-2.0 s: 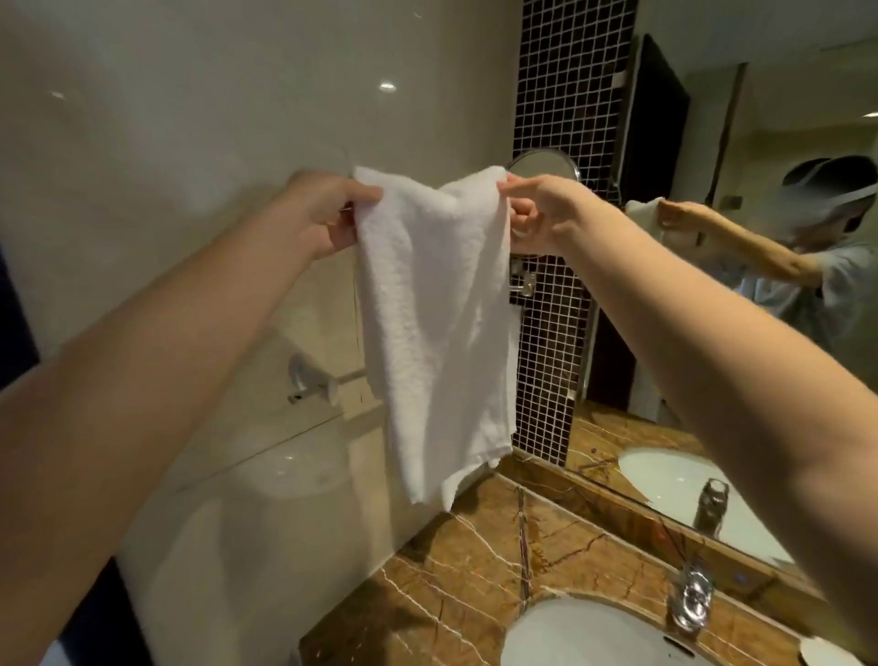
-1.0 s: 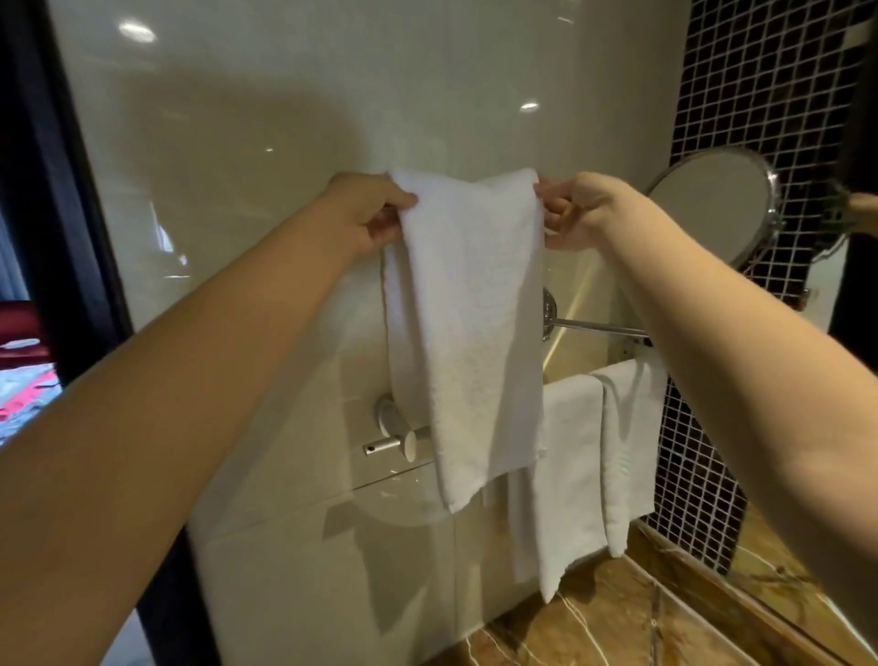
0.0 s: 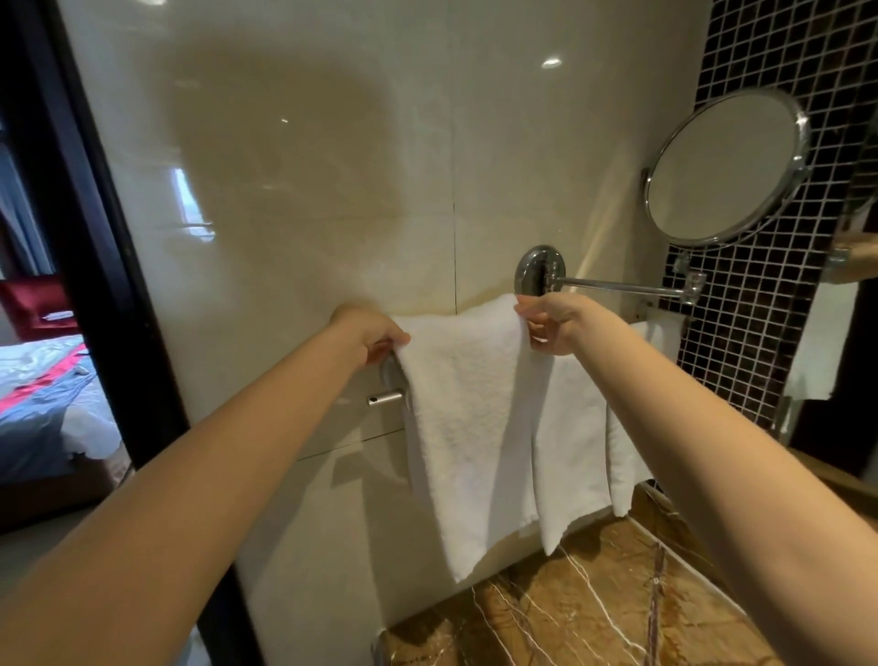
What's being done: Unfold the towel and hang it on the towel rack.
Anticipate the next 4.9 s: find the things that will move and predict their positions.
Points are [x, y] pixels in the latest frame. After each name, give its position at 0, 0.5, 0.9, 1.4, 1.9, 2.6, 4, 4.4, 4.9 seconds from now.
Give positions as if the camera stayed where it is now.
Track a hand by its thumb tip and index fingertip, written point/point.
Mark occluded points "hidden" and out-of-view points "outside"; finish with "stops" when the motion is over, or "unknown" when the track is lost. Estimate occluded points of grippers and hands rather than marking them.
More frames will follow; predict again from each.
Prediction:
white hand towel: [471, 428] [463, 464] [479, 467] [480, 471] [483, 468] [493, 469] [478, 471] stops
left hand: [405, 346]/[394, 335] [416, 359]/[415, 342] [420, 377]/[427, 361] [428, 370]/[428, 361] [446, 378]/[445, 370] [449, 419]/[457, 407] [480, 511]/[462, 496] [471, 530]/[456, 526] [498, 600]/[477, 582]
right hand: [515, 319]/[506, 303] [513, 356]/[503, 341] [530, 363]/[505, 348] [510, 358]/[515, 350] [531, 362]/[516, 353] [542, 397]/[539, 390] [508, 473]/[504, 458] [510, 495]/[498, 479] [531, 564]/[526, 559]

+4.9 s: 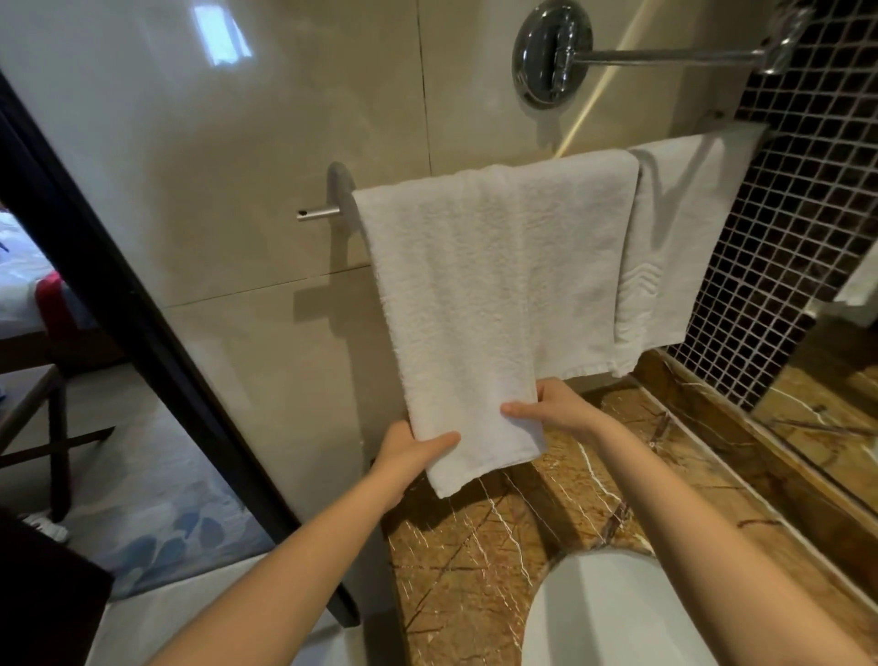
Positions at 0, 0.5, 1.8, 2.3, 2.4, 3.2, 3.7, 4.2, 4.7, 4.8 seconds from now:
white hand towel: [451, 323] [452, 329] [458, 332] [452, 329] [450, 327] [443, 310] [441, 307] [445, 313] [440, 319] [438, 321]
left hand: [458, 439]/[443, 423] [458, 463]/[443, 463] [451, 477]/[441, 499] [442, 466]/[434, 490] [439, 460]/[430, 483] [419, 417]/[414, 426] [422, 386]/[391, 368] [428, 344]/[413, 330] [418, 365]/[406, 359] [415, 366]/[395, 349]
right hand: [500, 411]/[498, 407] [504, 441]/[512, 439] [512, 452]/[515, 456] [507, 437]/[510, 438] [502, 436]/[505, 437] [499, 415]/[504, 419] [502, 398]/[515, 380] [487, 354]/[497, 334] [486, 350]/[490, 349] [481, 371]/[493, 348]

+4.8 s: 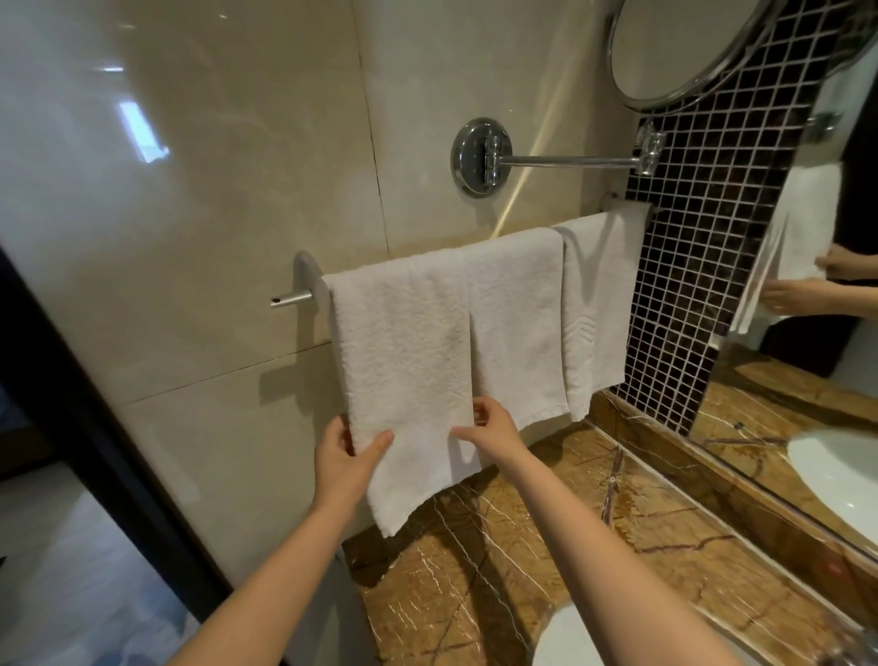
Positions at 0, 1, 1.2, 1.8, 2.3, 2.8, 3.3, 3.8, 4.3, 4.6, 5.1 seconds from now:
left hand: [391, 434]/[368, 419] [406, 504]/[392, 494] [404, 507]/[389, 498] [500, 263]/[501, 233] [467, 258]/[487, 239] [490, 260]/[494, 241] [578, 235]/[583, 218] [572, 238]/[585, 225] [567, 241]/[582, 224] [536, 252]/[542, 227] [401, 288]/[416, 254]
right hand: [452, 431]/[460, 407] [462, 466]/[474, 450] [471, 468]/[478, 457] [494, 425]/[487, 429] [478, 437]/[467, 434] [486, 451]/[484, 449] [589, 386]/[557, 386] [559, 389]/[545, 391] [565, 397]/[559, 405] [546, 461]/[528, 472] [405, 479]/[406, 471]

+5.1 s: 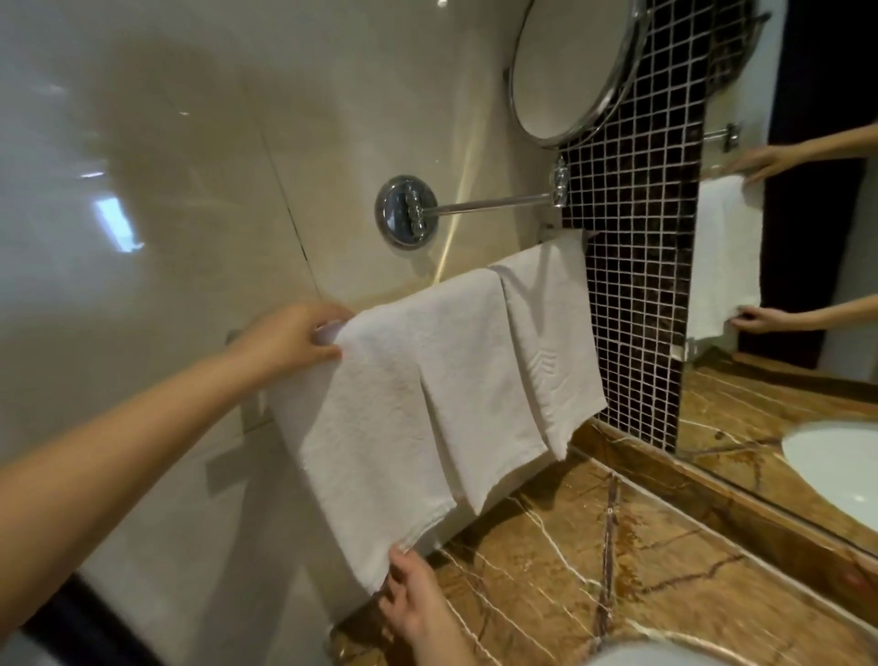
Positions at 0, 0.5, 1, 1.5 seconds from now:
right hand: [378, 551]/[381, 542] [390, 521]/[388, 526] [388, 539]/[387, 537] [443, 559]/[444, 550]

